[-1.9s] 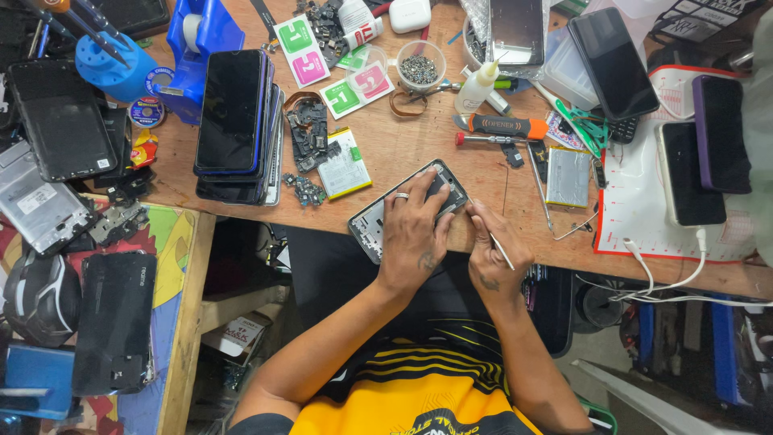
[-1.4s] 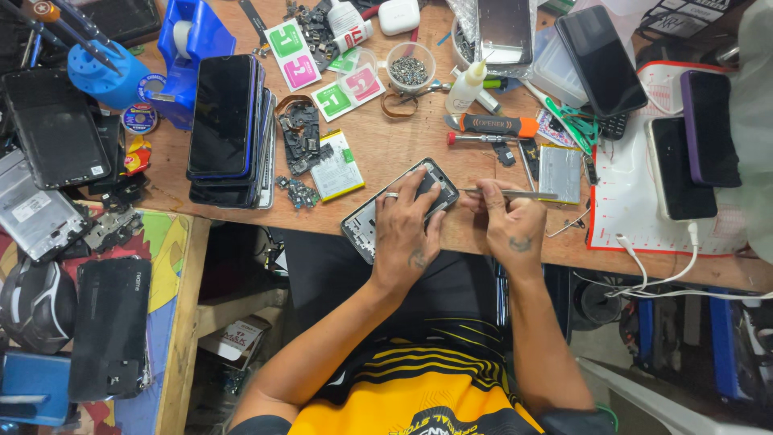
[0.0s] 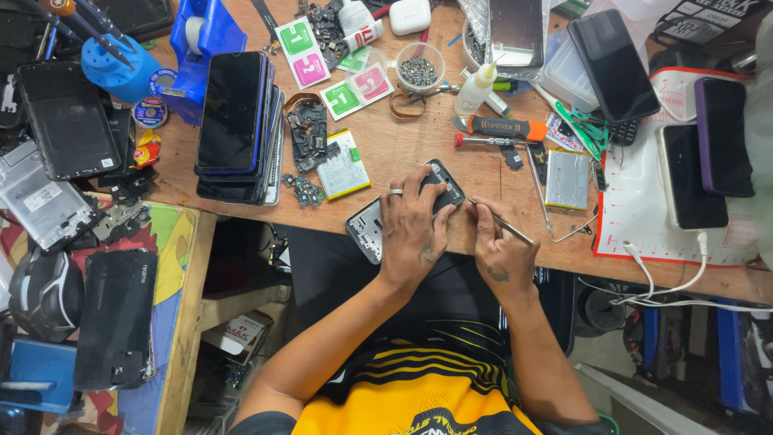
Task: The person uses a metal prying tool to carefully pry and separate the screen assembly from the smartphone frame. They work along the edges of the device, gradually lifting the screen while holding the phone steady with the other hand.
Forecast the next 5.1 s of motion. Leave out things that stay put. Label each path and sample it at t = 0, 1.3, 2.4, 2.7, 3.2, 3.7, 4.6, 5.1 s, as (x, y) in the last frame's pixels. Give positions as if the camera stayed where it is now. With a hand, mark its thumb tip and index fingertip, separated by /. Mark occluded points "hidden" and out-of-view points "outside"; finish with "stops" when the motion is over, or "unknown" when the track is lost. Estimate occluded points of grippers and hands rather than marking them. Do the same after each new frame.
thin metal prying tool: (499, 221) (509, 208) (506, 199) stops
right hand: (480, 208)/(480, 200) (486, 197)/(480, 193) (471, 191)/(479, 192) stops

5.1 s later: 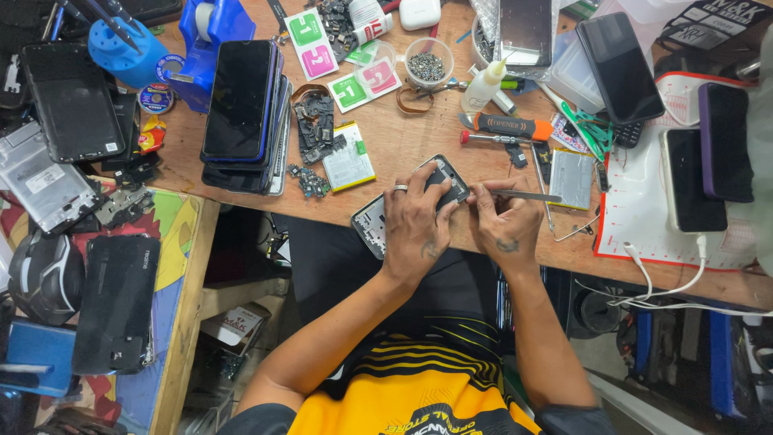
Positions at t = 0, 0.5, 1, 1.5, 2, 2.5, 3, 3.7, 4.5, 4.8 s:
thin metal prying tool: (516, 195) (528, 186) (527, 196) (528, 211) (538, 220) (594, 228) (536, 243) (515, 227) (500, 227) (499, 225)
left hand: (453, 206)/(449, 183) (451, 201)/(448, 179) (477, 212)/(472, 202) (482, 222)/(479, 212) (494, 240)/(480, 210) (519, 292)/(521, 301) (473, 244)/(479, 232) (456, 211)/(449, 181) stops
right hand: (477, 187)/(485, 187) (494, 187)/(496, 184) (498, 201)/(493, 200) (508, 217)/(510, 208) (509, 225)/(514, 211) (567, 215)/(556, 191) (508, 218)/(502, 216) (488, 204)/(492, 199) (478, 205)/(486, 208) (475, 202)/(485, 205)

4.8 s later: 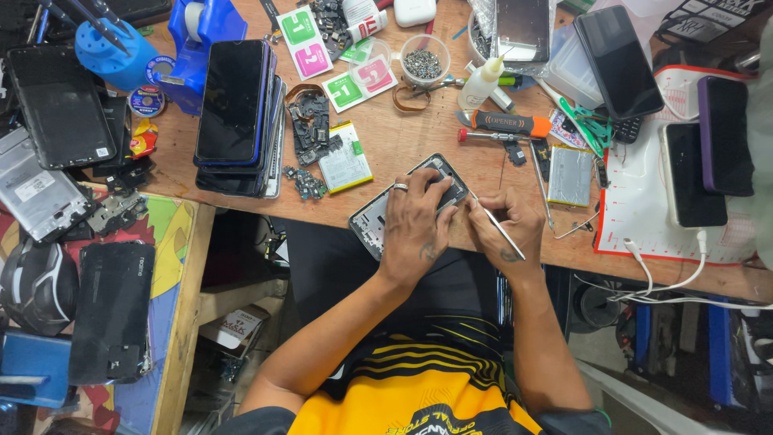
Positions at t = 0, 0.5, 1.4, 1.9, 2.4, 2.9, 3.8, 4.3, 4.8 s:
thin metal prying tool: (496, 225) (501, 220) (500, 222) (501, 217) (507, 209) (505, 217) (499, 219) (506, 207) (501, 221)

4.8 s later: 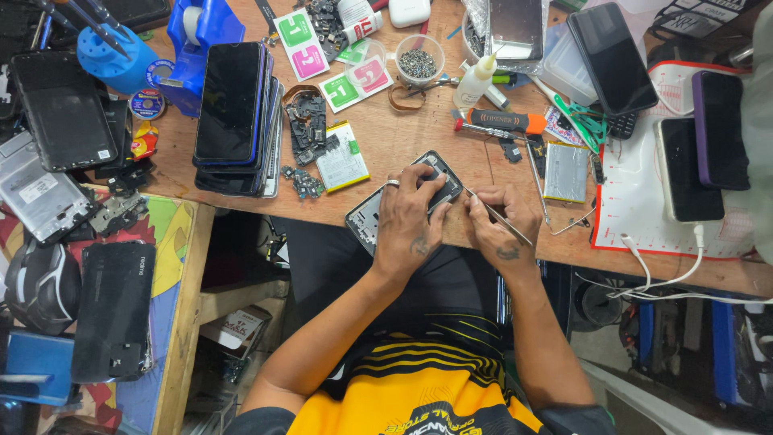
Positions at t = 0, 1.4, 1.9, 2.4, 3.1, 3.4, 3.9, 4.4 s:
thin metal prying tool: (498, 216) (499, 213) (497, 209) (500, 212) (508, 208) stops
left hand: (446, 207)/(442, 179) (443, 207)/(440, 179) (443, 206)/(440, 177) (444, 206)/(439, 178) (459, 173)/(456, 174) (455, 168)/(457, 171) (458, 176)/(459, 173) (460, 185)/(455, 178)

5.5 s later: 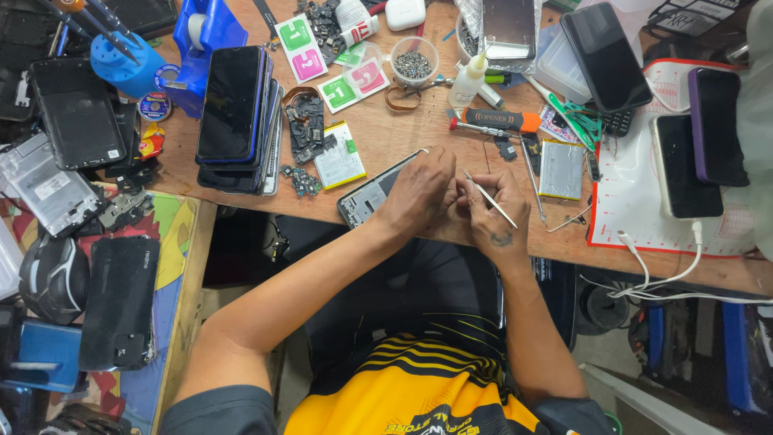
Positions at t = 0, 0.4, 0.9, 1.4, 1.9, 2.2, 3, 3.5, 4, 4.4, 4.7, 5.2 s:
thin metal prying tool: (490, 199) (491, 203) (472, 225) (481, 212) (497, 204) (505, 203) (504, 201) (480, 200) (468, 185) (466, 186) (470, 178) (470, 187)
left hand: (450, 191)/(446, 171) (443, 192)/(439, 174) (438, 181)/(438, 174) (436, 181)/(438, 177) (439, 181)/(440, 174) (443, 179)/(443, 179) (444, 173)/(443, 167) (441, 198)/(414, 146) (437, 203)/(413, 146) stops
right hand: (465, 183)/(472, 182) (466, 187)/(471, 186) (452, 201)/(462, 203) (458, 196)/(463, 196) (470, 187)/(475, 188) (478, 186)/(481, 186) (480, 184)/(482, 182) (454, 183)/(463, 183) (440, 167)/(452, 169) (441, 168)/(451, 173) (442, 163)/(451, 167) (444, 172)/(454, 172)

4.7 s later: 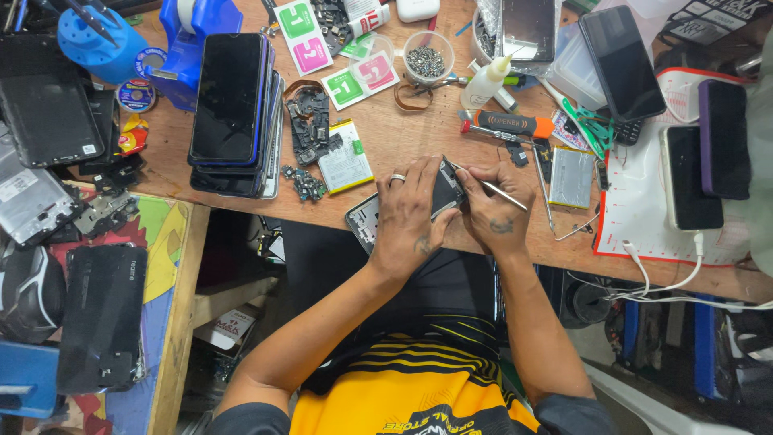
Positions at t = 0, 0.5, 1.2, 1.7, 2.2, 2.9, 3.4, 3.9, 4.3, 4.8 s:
left hand: (455, 214)/(437, 154) (457, 213)/(433, 150) (460, 207)/(427, 148) (439, 157)/(443, 157) (437, 159)/(449, 146) (438, 158)/(445, 159) (432, 163)/(450, 142) (425, 164)/(440, 147) (439, 155)/(440, 146) (442, 156)/(446, 145)
right hand: (461, 170)/(469, 174) (463, 180)/(474, 180) (472, 168)/(480, 166) (457, 186)/(467, 177) stops

